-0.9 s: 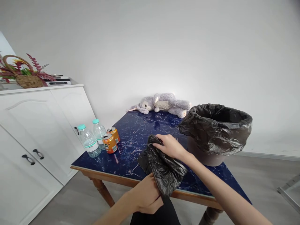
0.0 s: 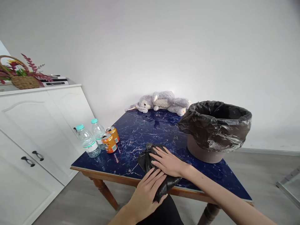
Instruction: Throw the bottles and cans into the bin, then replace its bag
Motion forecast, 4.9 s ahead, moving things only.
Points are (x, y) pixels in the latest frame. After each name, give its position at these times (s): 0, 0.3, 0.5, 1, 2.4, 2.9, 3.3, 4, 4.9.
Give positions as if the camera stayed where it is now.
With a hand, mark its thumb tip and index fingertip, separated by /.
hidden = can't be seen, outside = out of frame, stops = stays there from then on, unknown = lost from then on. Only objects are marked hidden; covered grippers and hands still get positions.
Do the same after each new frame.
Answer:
empty black trash bag: (158, 169) (153, 166) (153, 168) (157, 161) (151, 160) (160, 140) (173, 130) stops
left hand: (162, 193)/(169, 176) (146, 185)/(158, 175) (143, 171)/(145, 178) (152, 162)/(155, 153) (133, 153)/(134, 146) (131, 153)/(130, 149) (133, 155)/(132, 150) (134, 157)/(135, 151) (134, 157)/(136, 150)
right hand: (153, 164)/(148, 154) (160, 173)/(153, 154) (168, 175)/(167, 170) (163, 153)/(167, 160) (132, 186)/(140, 167) (152, 150)/(154, 144) (170, 132)/(173, 131) (163, 167)/(162, 154) (169, 171)/(166, 160)

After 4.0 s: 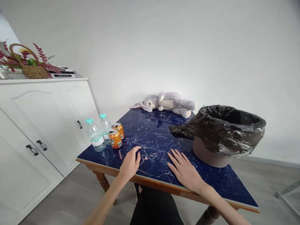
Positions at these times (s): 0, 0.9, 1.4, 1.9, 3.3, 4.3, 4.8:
mauve plastic waste bin: (219, 139) (219, 139) (219, 139) (218, 138) (171, 141) stops
translucent black bin liner: (226, 129) (226, 129) (226, 129) (225, 130) (174, 130) stops
clear water bottle with teal cap: (96, 135) (96, 135) (96, 135) (96, 135) (95, 136) (160, 118) hidden
left hand: (140, 153)/(141, 148) (140, 153)/(141, 147) (140, 154)/(141, 147) (140, 154)/(141, 148) (92, 123)/(84, 119) (163, 115)/(163, 106) (104, 112)/(100, 106)
right hand: (168, 166)/(167, 153) (175, 170)/(172, 159) (242, 169)/(236, 169) (235, 150)/(228, 148) (195, 154)/(187, 154) stops

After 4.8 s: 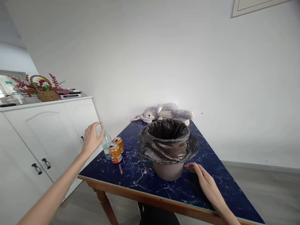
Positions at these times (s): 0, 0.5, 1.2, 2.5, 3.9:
clear water bottle with teal cap: (107, 144) (100, 138) (167, 134) hidden hidden
orange soda can: (115, 154) (115, 154) (115, 154) (146, 119) (164, 136)
orange soda can: (119, 145) (119, 145) (119, 145) (119, 145) (162, 121)
left hand: (105, 129)/(103, 123) (101, 130)/(97, 125) (168, 132)/(171, 126) (149, 123)/(142, 109) (163, 123)/(155, 106)

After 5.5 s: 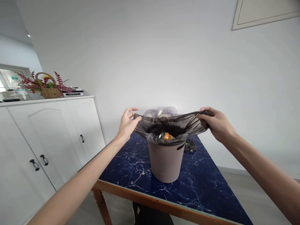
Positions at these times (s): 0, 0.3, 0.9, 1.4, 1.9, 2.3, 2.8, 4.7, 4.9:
translucent black bin liner: (169, 127) (171, 127) (170, 144) (168, 141) (167, 130) (167, 132) (165, 129) (169, 132) (169, 132)
left hand: (142, 118)/(138, 110) (132, 119)/(127, 112) (120, 146)/(121, 143) (147, 132)/(146, 130) (143, 115)/(146, 119) (145, 113)/(146, 119) (166, 114)/(163, 117) (163, 128)/(166, 128) (160, 125)/(165, 127)
right hand: (195, 116)/(200, 112) (217, 121)/(222, 116) (224, 166)/(217, 161) (194, 139)/(186, 136) (198, 111)/(194, 116) (192, 104)/(194, 116) (163, 114)/(169, 124) unknown

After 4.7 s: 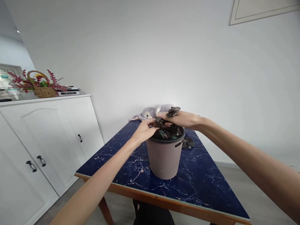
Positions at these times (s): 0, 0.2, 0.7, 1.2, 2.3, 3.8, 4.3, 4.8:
mauve plastic waste bin: (165, 153) (165, 153) (165, 153) (165, 153) (165, 153) (165, 153) (163, 148) (146, 145)
translucent black bin liner: (166, 130) (166, 130) (164, 128) (161, 129) (160, 132) (202, 143) (202, 149) (202, 155)
left hand: (161, 126)/(163, 126) (158, 124)/(162, 126) (155, 115)/(161, 125) (158, 117)/(159, 122) (136, 126)/(140, 124) (154, 145)/(148, 133) (162, 144)/(158, 140) (145, 139)/(142, 136)

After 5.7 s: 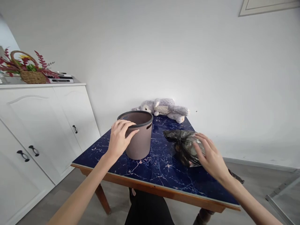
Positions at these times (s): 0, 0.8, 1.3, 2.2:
empty black trash bag: (174, 134) (172, 135) (154, 173) (170, 161)
translucent black bin liner: (195, 151) (205, 153) stops
left hand: (137, 130)/(136, 125) (120, 148)/(120, 149) (147, 171)/(144, 157) (140, 157)/(139, 154)
right hand: (194, 146)/(191, 138) (161, 141)/(165, 138) (164, 180)/(155, 179) (184, 172)/(177, 176)

